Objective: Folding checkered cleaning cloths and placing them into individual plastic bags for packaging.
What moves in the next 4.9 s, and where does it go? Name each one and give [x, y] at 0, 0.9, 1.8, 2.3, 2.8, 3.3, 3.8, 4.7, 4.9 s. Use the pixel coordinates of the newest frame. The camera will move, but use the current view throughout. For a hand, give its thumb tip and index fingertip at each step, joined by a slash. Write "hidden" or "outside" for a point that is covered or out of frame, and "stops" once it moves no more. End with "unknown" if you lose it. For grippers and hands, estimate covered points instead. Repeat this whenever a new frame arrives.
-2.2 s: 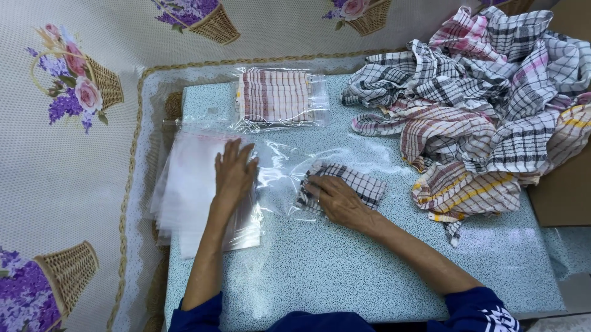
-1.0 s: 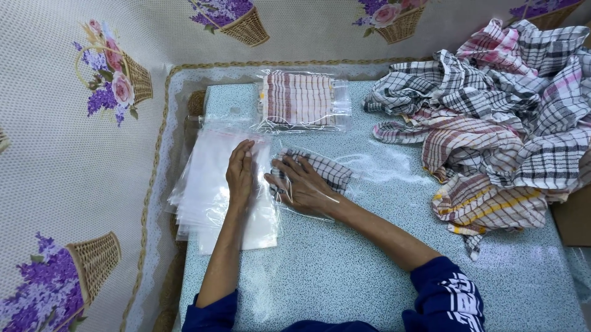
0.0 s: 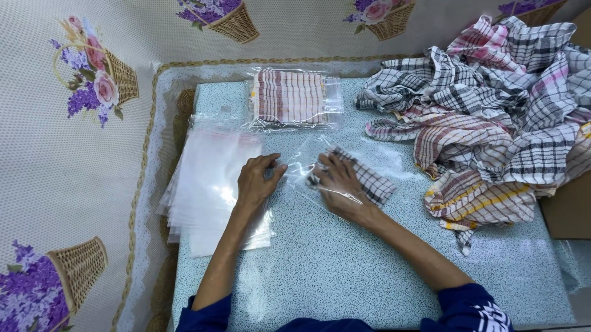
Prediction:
folded black-and-white checkered cloth: [353, 179] [330, 170] [321, 168] [319, 170] [318, 173] [315, 172] [321, 174] [329, 169] [326, 168]
left hand: [284, 167]/[279, 158] [271, 165]/[277, 159] [280, 171]/[280, 158] [280, 172]/[280, 161] [280, 170]/[280, 161] [274, 162]/[275, 155] [279, 167]/[278, 152] [296, 159]/[309, 166] [306, 174]/[306, 167]
right hand: [318, 188]/[313, 172] [304, 181]/[296, 175] [292, 180]/[281, 163] [291, 180]/[294, 151] [336, 208]/[336, 180] [316, 189]/[318, 157] [345, 157]/[339, 147] [404, 134]/[378, 136] [379, 141]/[374, 136]

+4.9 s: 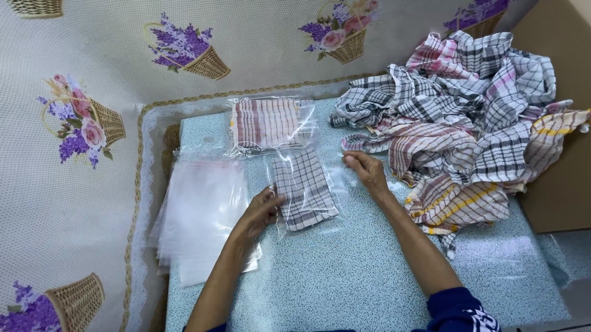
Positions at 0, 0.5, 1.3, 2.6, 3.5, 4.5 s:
folded black-and-white checkered cloth: [303, 188] [290, 196] [265, 126] stops
clear plastic bag: [303, 186] [290, 196] [271, 125] [268, 129] stops
clear plastic bag: hidden hidden hidden [216, 226] [319, 222] [334, 219]
left hand: [283, 196]/[284, 189] [270, 189]/[278, 181] [285, 125]/[276, 110] [228, 207]/[230, 194] [347, 272]/[354, 255] [323, 234]/[328, 233]
right hand: [348, 157]/[344, 153] [347, 161]/[345, 155] [347, 161]/[345, 156] [346, 162]/[344, 158] [346, 164]/[344, 158] [440, 135]/[457, 122]

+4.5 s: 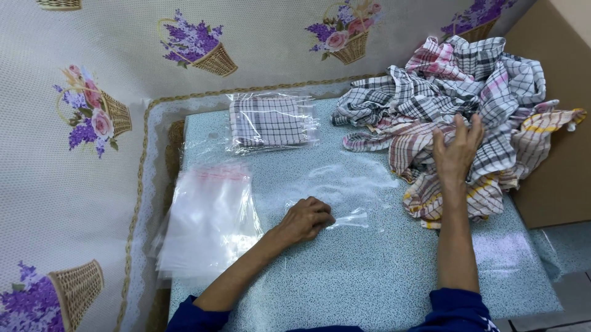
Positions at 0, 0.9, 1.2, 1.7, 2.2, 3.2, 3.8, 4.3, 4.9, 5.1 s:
clear plastic bag: [334, 212] [329, 232] [329, 232] [329, 232] [329, 232] [329, 232] [329, 232] [329, 232] [290, 252] [269, 277]
white cloth with black checks: [491, 152] [378, 168] [303, 202] [307, 201] [316, 195] [318, 204] [302, 191] [279, 187] [282, 187] [285, 195]
left hand: [325, 223]/[330, 222] [304, 186]/[310, 183] [290, 184]/[302, 179] [266, 170]/[292, 170] [279, 171]/[291, 161] [288, 176]/[297, 186] [242, 149]/[247, 153] [216, 157]/[225, 165] [220, 152]/[227, 158] [233, 144]/[233, 141]
right hand: [438, 129]/[455, 117] [324, 179]/[318, 171] [321, 179]/[313, 174] [325, 188]/[328, 187] [345, 177]/[329, 180] [362, 198]/[356, 198] [364, 152]/[364, 145] [328, 203]/[333, 179] [315, 258]/[301, 236] [285, 299]/[273, 281]

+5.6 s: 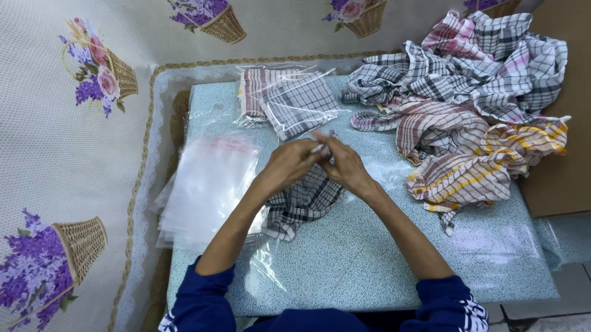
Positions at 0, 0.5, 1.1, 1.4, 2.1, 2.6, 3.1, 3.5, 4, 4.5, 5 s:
folded black-and-white checkered cloth: [298, 105] [295, 94] [279, 92] stops
clear plastic bag: [300, 104] [297, 94] [283, 92] stops
clear plastic bag: [275, 247] [275, 247] [275, 247] [274, 224] [250, 205] [234, 188] [225, 187] stops
white cloth with black checks: [305, 192] [303, 188] [355, 154] [351, 156] [349, 157] [347, 157] [346, 158] [375, 157] [425, 167] [326, 189] [331, 191]
left hand: [319, 157]/[324, 155] [302, 124]/[311, 110] [308, 176]/[310, 164] [325, 232]/[331, 219] [273, 179]/[276, 175] [223, 157]/[227, 153] [322, 153]/[315, 118] [336, 143]/[336, 139] [326, 206]/[334, 209] [256, 140]/[255, 139] [335, 181]/[334, 161]
right hand: [317, 163]/[314, 142] [324, 180]/[321, 177] [395, 130]/[398, 121] [395, 140]/[395, 127] [389, 144]/[387, 125] [387, 149]/[381, 133] [380, 139]/[372, 127] [441, 119]/[436, 112] [551, 118]/[538, 126] [386, 141]/[388, 143] [326, 161]/[323, 150]

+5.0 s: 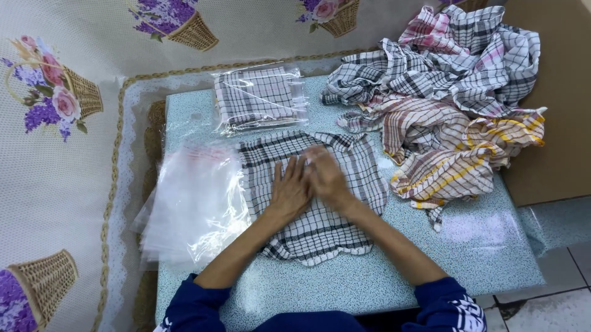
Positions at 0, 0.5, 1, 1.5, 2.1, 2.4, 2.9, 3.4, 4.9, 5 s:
white cloth with black checks: [312, 196] [321, 185] [318, 185] [319, 182] [314, 182] [315, 179] [316, 186] [318, 178] [314, 161] [314, 161]
left hand: [316, 186]/[314, 165] [318, 185]/[314, 163] [319, 182]/[310, 161] [303, 178]/[296, 156] [314, 231]/[310, 218] [296, 239]/[295, 238] [278, 246]/[280, 242] [261, 182]/[261, 176] [299, 165]/[292, 145] [299, 164]/[293, 145]
right hand: [305, 167]/[301, 156] [340, 136]/[344, 119] [312, 181]/[314, 156] [341, 175]/[345, 153] [354, 185]/[349, 174] [324, 256]/[325, 235] [392, 226]/[377, 224] [384, 164]/[380, 156] [346, 143]/[351, 122] [345, 143]/[351, 123]

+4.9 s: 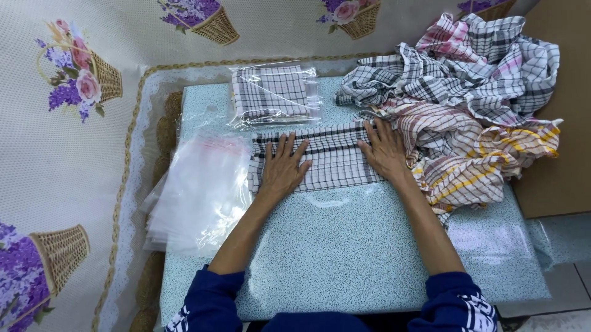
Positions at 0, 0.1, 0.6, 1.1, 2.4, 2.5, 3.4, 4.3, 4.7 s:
white cloth with black checks: [327, 159] [327, 159] [321, 158] [319, 162] [325, 187] [325, 187] [329, 166] stops
left hand: [312, 161]/[307, 141] [313, 160]/[307, 142] [325, 158]/[320, 138] [326, 197]/[319, 174] [312, 199]/[313, 183] [309, 195]/[314, 185] [303, 183]/[307, 167] [301, 177]/[302, 158] [331, 202]/[326, 177]
right hand: [360, 143]/[366, 123] [359, 144]/[366, 124] [329, 157]/[340, 136] [337, 143]/[333, 129] [328, 210]/[325, 191] [329, 261]/[322, 239] [350, 196]/[345, 177] [358, 188]/[353, 174] [323, 210]/[327, 182]

